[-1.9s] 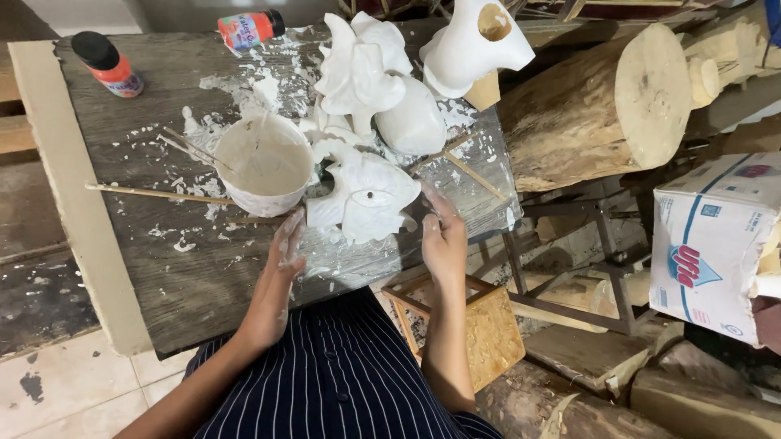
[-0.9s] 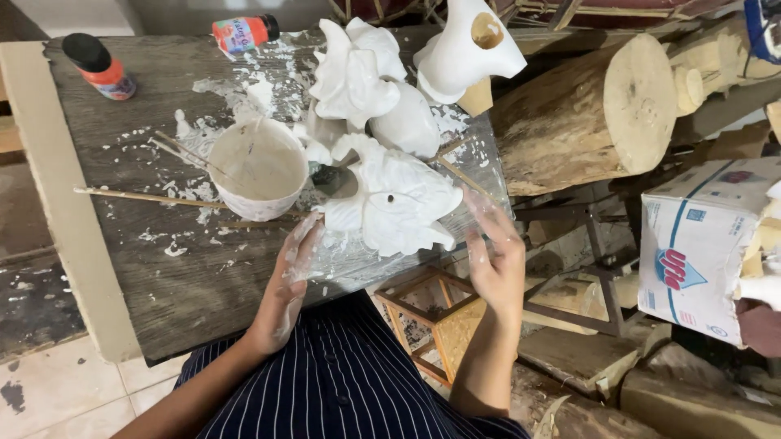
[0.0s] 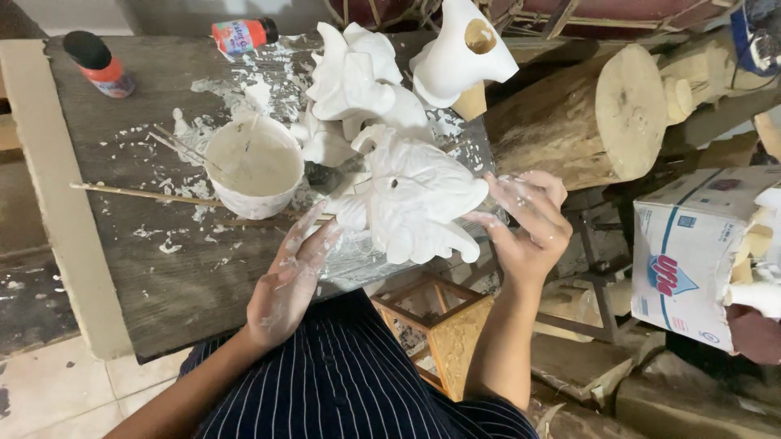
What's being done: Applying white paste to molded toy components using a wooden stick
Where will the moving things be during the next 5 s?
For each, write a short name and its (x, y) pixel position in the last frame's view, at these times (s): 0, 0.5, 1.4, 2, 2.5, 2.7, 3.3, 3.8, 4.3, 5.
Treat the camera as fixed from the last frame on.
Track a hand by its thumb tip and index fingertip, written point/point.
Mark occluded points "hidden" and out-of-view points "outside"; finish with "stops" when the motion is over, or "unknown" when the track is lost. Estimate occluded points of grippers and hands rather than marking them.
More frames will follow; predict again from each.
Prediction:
white molded dragon head piece: (409, 198) (403, 197) (387, 200) (369, 174) (359, 165) (360, 163) (361, 159) stops
left hand: (289, 279)/(314, 210) (285, 290)/(297, 215) (295, 264)/(301, 203) (288, 256)/(296, 209) (293, 253)/(300, 207) (298, 249)/(306, 205) (330, 212)/(323, 186) (369, 259)/(363, 191) (331, 199)/(328, 139) (288, 202)/(251, 152)
right hand: (467, 217)/(491, 190) (464, 195)/(488, 185) (432, 182)/(449, 182) (405, 141)/(429, 141) (389, 131)/(414, 126) (387, 124)/(411, 121) (384, 119)/(409, 120) (428, 130)/(428, 129) (390, 177)/(380, 162) (262, 149)/(258, 126)

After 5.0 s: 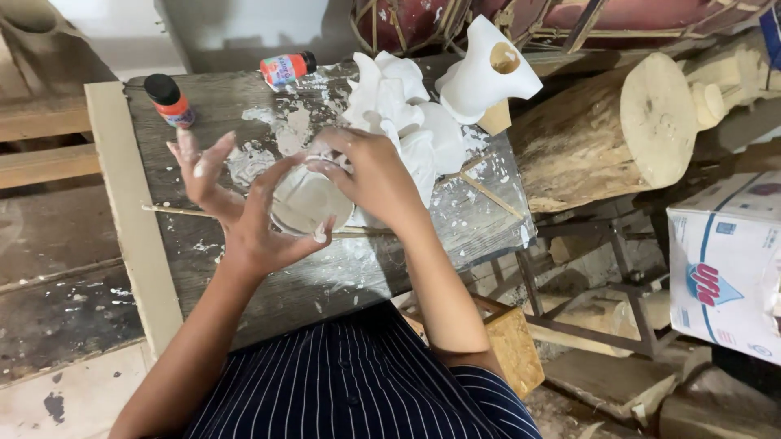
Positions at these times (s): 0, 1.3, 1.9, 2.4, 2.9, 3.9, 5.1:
white plastic paste cup: (310, 195) (356, 224) (362, 217) (330, 175) (316, 169) (320, 178) (321, 176)
paste-coated applicator stick: hidden hidden (378, 227) (426, 193) (421, 196) (415, 199) (406, 210)
left hand: (336, 214)/(307, 169) (346, 216)/(369, 184) (341, 197)/(362, 178) (287, 147)/(317, 133) (298, 178)/(295, 129) (348, 210)/(295, 149) (348, 211)/(296, 149)
right hand: (316, 166)/(313, 146) (374, 232)/(370, 228) (412, 237)/(399, 242) (491, 213)/(489, 212) (470, 222)/(464, 220) (446, 224)/(445, 226) (442, 232)/(438, 232)

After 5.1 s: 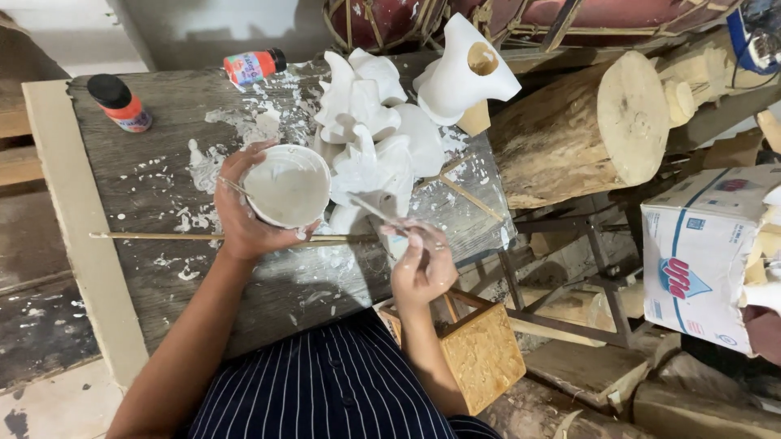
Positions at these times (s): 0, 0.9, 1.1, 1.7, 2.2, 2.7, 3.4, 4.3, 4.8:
white plastic paste cup: (287, 187) (291, 186) (293, 186) (311, 213) (318, 219) (277, 186) (270, 174) stops
paste-coated applicator stick: (382, 216) (371, 203) (370, 205) (319, 198) (332, 206) (425, 192) (429, 183) (425, 184) (419, 173)
short wooden stirring stick: (234, 185) (242, 184) (244, 183) (289, 233) (330, 278) (292, 241) (230, 181) stops
left hand: (319, 222)/(259, 158) (321, 223)/(260, 158) (318, 225)/(262, 155) (323, 240)/(286, 183) (319, 244)/(308, 195) (306, 228)/(240, 149) (313, 207)/(187, 162) (333, 222)/(348, 203) (331, 223)/(344, 203)
right hand: (419, 239)/(415, 238) (399, 220)/(395, 221) (398, 218)/(393, 223) (328, 201)/(322, 194) (344, 213)/(340, 212) (485, 206)/(470, 208) (492, 181)/(472, 186) (479, 187)/(461, 188) (469, 185)/(454, 184)

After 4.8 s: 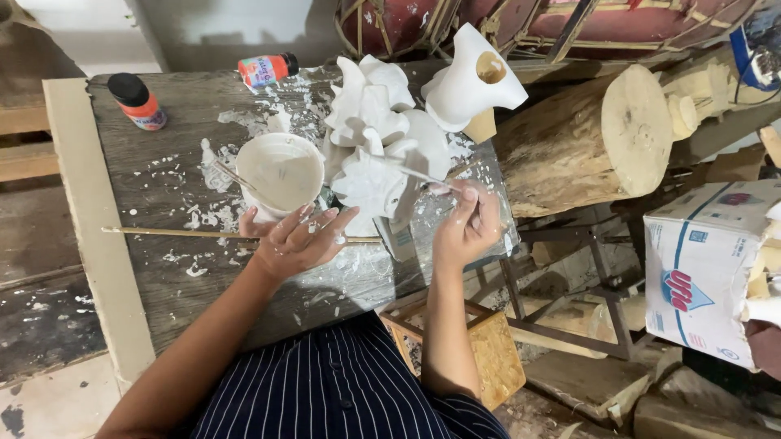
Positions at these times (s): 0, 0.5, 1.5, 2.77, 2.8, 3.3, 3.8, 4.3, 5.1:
white plastic paste cup: (279, 176) (279, 176) (279, 176) (279, 176) (279, 176) (279, 176) (279, 176) (283, 182) (287, 193)
paste-coated applicator stick: (425, 178) (415, 186) (413, 186) (444, 169) (447, 173) (441, 185) (433, 185) (316, 172) (311, 187)
left hand: (338, 225)/(351, 206) (342, 233)/(354, 215) (338, 229)/(350, 208) (335, 225)/(348, 204) (335, 224)/(348, 204) (333, 219)/(346, 200) (330, 221)/(346, 203) (331, 225)/(348, 211) (339, 239)/(358, 236)
right hand: (474, 191)/(459, 190) (467, 201)/(449, 200) (463, 200)/(447, 204) (504, 177)/(478, 181) (504, 176)/(477, 180) (500, 176)/(473, 184) (491, 179)/(467, 188) (345, 163)/(326, 167) (309, 180)/(302, 186)

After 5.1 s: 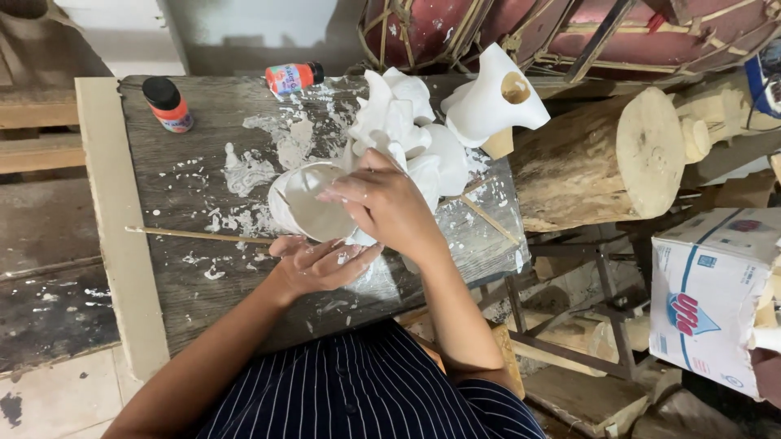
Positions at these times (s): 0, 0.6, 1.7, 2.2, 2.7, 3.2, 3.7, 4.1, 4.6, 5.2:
white plastic paste cup: (311, 202) (313, 205) (305, 184) stops
paste-coated applicator stick: (339, 199) (334, 208) (458, 213) (458, 211) (453, 214) (449, 214) (440, 227) (434, 227) (420, 236) (429, 243)
left hand: (359, 250)/(379, 249) (363, 252)/(383, 252) (362, 244)/(372, 230) (369, 250)/(378, 235) (364, 247)/(374, 230) stops
right hand: (338, 192)/(329, 198) (353, 198)/(335, 196) (510, 219)/(490, 221) (506, 218)/(487, 220) (496, 221)/(480, 221) (494, 226)/(477, 228) (481, 228)/(465, 231) (479, 240)/(465, 238) (460, 248)/(444, 244) (470, 259)/(455, 258)

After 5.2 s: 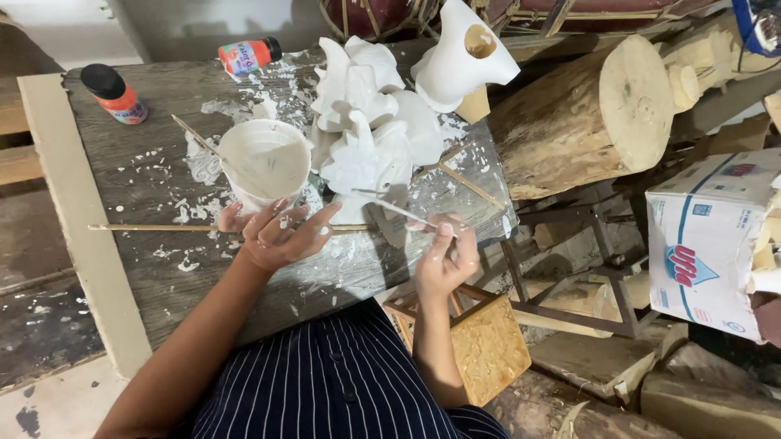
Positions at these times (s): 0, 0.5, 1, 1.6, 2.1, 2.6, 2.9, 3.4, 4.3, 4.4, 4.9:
paste-coated applicator stick: (405, 213) (406, 211) (427, 211) (430, 214) (428, 212) (427, 210) (429, 207) (361, 164) (382, 163) (385, 162) (396, 162)
short wooden stirring stick: (201, 140) (201, 140) (201, 140) (201, 140) (201, 140) (201, 140) (201, 140) (201, 140) (194, 124) (197, 121) (196, 129)
left hand: (325, 221)/(337, 199) (340, 216)/(331, 204) (321, 215)/(335, 211) (306, 218)/(319, 213) (289, 205)/(322, 196) (287, 211)/(315, 210) (256, 230)/(280, 234) (275, 193)/(277, 153) (241, 169)/(244, 151) (237, 164)/(239, 152) (262, 174)/(251, 166)
right hand: (448, 226)/(434, 227) (452, 223)/(437, 223) (477, 226)/(461, 230) (479, 230)/(463, 229) (477, 228)/(462, 228) (476, 224)/(459, 225) (481, 220)/(464, 221) (413, 164)/(396, 161) (284, 166)/(274, 167) (285, 168)/(271, 169) (464, 145)/(440, 154)

